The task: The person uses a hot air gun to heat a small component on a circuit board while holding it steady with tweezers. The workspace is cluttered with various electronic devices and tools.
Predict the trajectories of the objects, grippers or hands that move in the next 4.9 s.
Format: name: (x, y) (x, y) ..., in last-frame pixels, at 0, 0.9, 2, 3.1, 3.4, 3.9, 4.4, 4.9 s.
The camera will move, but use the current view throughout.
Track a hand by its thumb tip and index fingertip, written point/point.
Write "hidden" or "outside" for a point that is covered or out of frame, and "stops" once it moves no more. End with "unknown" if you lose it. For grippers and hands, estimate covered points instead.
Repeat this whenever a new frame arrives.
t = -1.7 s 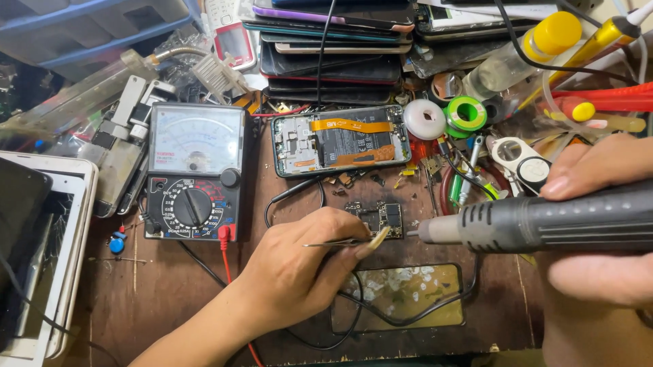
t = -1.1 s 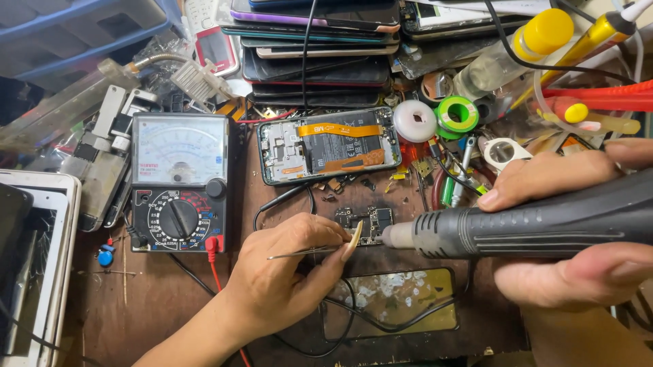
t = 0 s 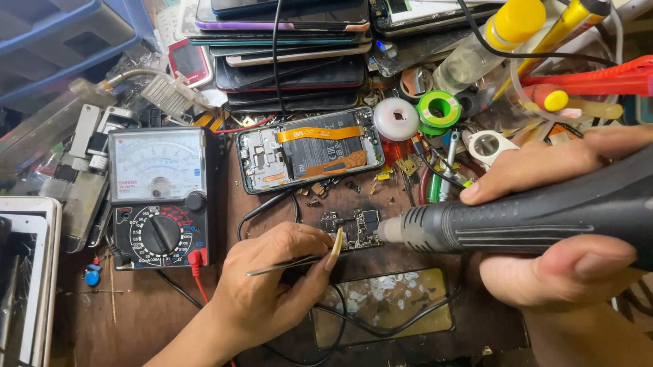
black hot air gun: (531, 219) (544, 217) (535, 214) (530, 216) (529, 216) (530, 218) (527, 222) (526, 222)
metal tweezers: (291, 263) (299, 264) (316, 269) (319, 269) (318, 268) (305, 267) (294, 264) (302, 267)
left hand: (332, 256)/(326, 250) (341, 258)/(330, 254) (351, 268)/(344, 255) (357, 264)/(349, 250) (355, 264)/(348, 250) (347, 256)/(341, 249) (340, 253)/(334, 249) (345, 258)/(338, 251)
right hand: (615, 253)/(488, 198) (558, 249)/(470, 210) (580, 237)/(477, 203) (556, 234)/(469, 200) (563, 239)/(468, 195) (561, 235)/(471, 204) (563, 245)/(467, 197) (551, 238)/(472, 205)

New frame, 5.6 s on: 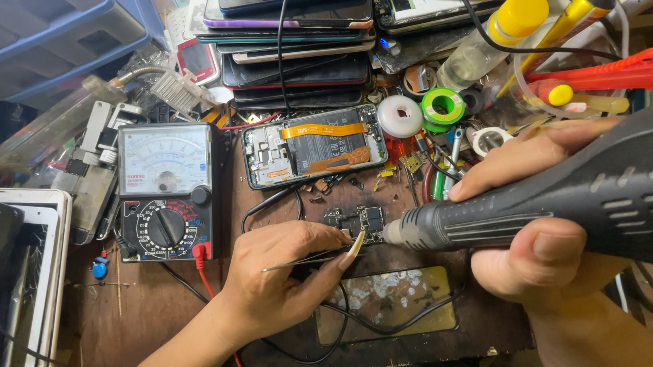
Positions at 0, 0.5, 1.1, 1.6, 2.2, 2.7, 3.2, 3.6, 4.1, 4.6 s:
black hot air gun: (531, 209) (534, 208) (545, 202) (530, 209) (533, 203) (529, 206) (529, 207) (526, 205) (530, 200) (527, 206)
metal tweezers: (307, 260) (308, 261) (308, 260) (315, 262) (320, 262) (321, 262) (322, 262) (321, 263) (320, 264) (303, 259)
left hand: (350, 251)/(342, 245) (350, 254)/(343, 245) (351, 253)/(344, 245) (355, 262)/(349, 244) (358, 264)/(350, 245) (358, 261)/(350, 245) (358, 261)/(350, 245) (357, 263)/(349, 246) (358, 262)/(350, 245) (343, 251)/(334, 254)
right hand: (550, 218)/(471, 189) (557, 222)/(470, 200) (567, 217)/(479, 199) (557, 226)/(465, 190) (571, 215)/(471, 189) (547, 217)/(465, 190) (549, 219)/(466, 191) (528, 215)/(464, 204) (560, 214)/(470, 193) (538, 210)/(468, 212)

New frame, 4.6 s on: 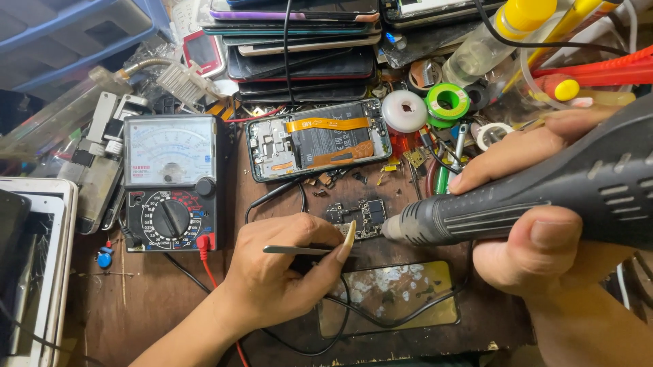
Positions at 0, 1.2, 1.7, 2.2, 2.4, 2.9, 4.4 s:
black hot air gun: (532, 198) (516, 204) (511, 207) (523, 200) (525, 202) (545, 191) (534, 196)
metal tweezers: (306, 251) (302, 242) (304, 247) (305, 248) (298, 241) (297, 236) (314, 248)
left hand: (346, 243)/(337, 247) (338, 238)/(328, 237) (345, 242)/(335, 241) (344, 241)/(338, 235) (344, 238)/(340, 229) (341, 237)/(337, 224) (352, 246)/(346, 238)
right hand: (543, 201)/(472, 205) (576, 206)/(484, 187) (553, 205)/(467, 192) (550, 198)/(475, 189) (554, 195)/(484, 221) (561, 190)/(478, 193) (530, 189)/(471, 194)

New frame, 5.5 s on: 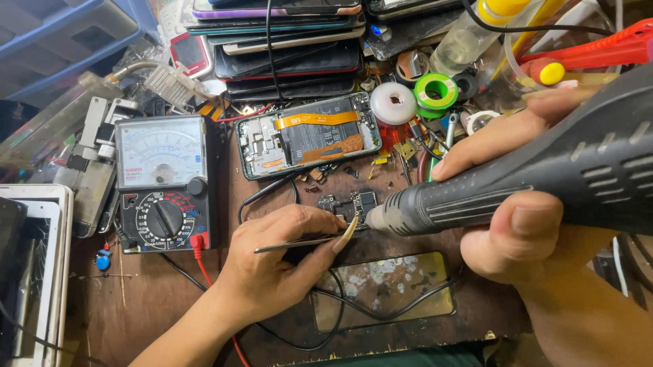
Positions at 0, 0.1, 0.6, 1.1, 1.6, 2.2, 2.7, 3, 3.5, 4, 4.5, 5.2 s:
black hot air gun: (518, 182) (521, 181) (523, 178) (513, 188) (517, 181) (506, 183) (506, 179) (506, 179) (496, 185) (504, 181) (499, 184) (499, 185)
metal tweezers: (301, 243) (301, 242) (290, 243) (245, 206) (259, 219) (282, 232) (293, 243) (296, 244) (299, 245) stops
left hand: (342, 239)/(334, 231) (342, 238)/(334, 230) (335, 234)/(329, 228) (285, 197)/(273, 188) (304, 207)/(293, 198) (324, 222)/(322, 215) (333, 234)/(329, 228) (338, 236)/(330, 230) stops
right hand: (505, 186)/(449, 183) (503, 182)/(455, 188) (533, 178)/(471, 192) (514, 188)/(462, 201) (536, 177)/(465, 184) (506, 175)/(456, 192) (543, 174)/(458, 179) (540, 175)/(460, 176) (514, 186)/(449, 179) (533, 176)/(457, 184) (526, 184)/(452, 181) (508, 183)/(449, 193)

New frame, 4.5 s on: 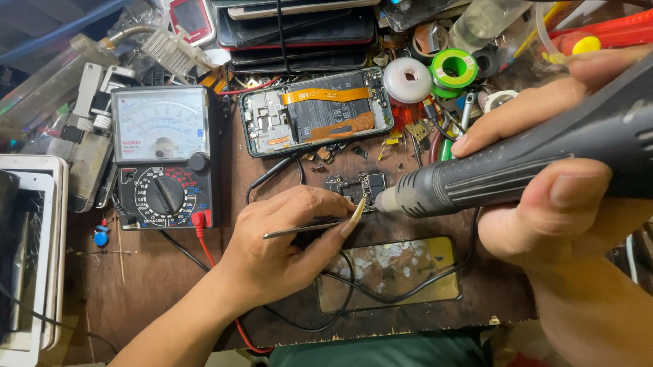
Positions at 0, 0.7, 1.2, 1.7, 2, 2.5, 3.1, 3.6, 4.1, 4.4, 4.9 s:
black hot air gun: (531, 165) (530, 166) (540, 160) (537, 161) (537, 164) (535, 163) (529, 167) (530, 166) (535, 161) (535, 163) (544, 159)
metal tweezers: (309, 227) (309, 228) (308, 229) (310, 228) (312, 227) (313, 227) (313, 226) (313, 227) (314, 226) (313, 227) (282, 208)
left hand: (349, 221)/(343, 215) (349, 221)/(343, 215) (349, 221)/(343, 215) (352, 222)/(345, 213) (353, 223)/(347, 214) (354, 222)/(348, 214) (355, 221)/(349, 213) (353, 221)/(349, 213) (355, 222)/(351, 211) (354, 221)/(348, 213) (326, 201)/(320, 194)
right hand: (572, 163)/(473, 163) (546, 162)/(469, 176) (587, 147)/(481, 160) (578, 149)/(481, 163) (590, 163)/(479, 161) (572, 155)/(480, 167) (489, 89)/(462, 106) (475, 108)/(452, 121) (579, 159)/(478, 170) (577, 168)/(473, 175) (576, 152)/(496, 174)

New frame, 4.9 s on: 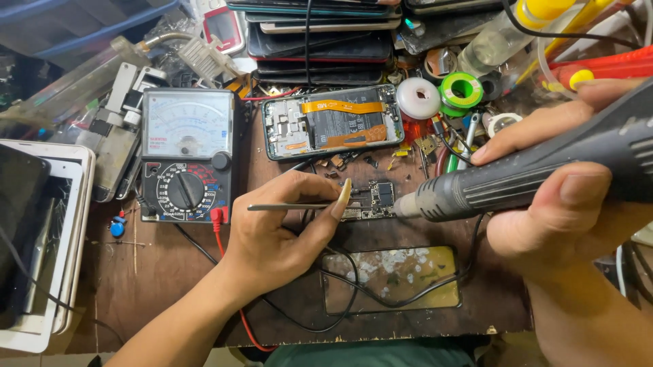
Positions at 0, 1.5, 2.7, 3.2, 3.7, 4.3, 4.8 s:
black hot air gun: (543, 171) (522, 179) (544, 173) (551, 172) (542, 178) (538, 174) (536, 177)
metal tweezers: (299, 207) (317, 222) stops
left hand: (340, 202)/(335, 196) (354, 220)/(351, 214) stops
right hand: (571, 163)/(499, 185) (575, 179)/(477, 163) (574, 160)/(498, 189) (581, 161)/(499, 184) (549, 166)/(482, 184) (571, 167)/(481, 176) (563, 177)/(481, 171)

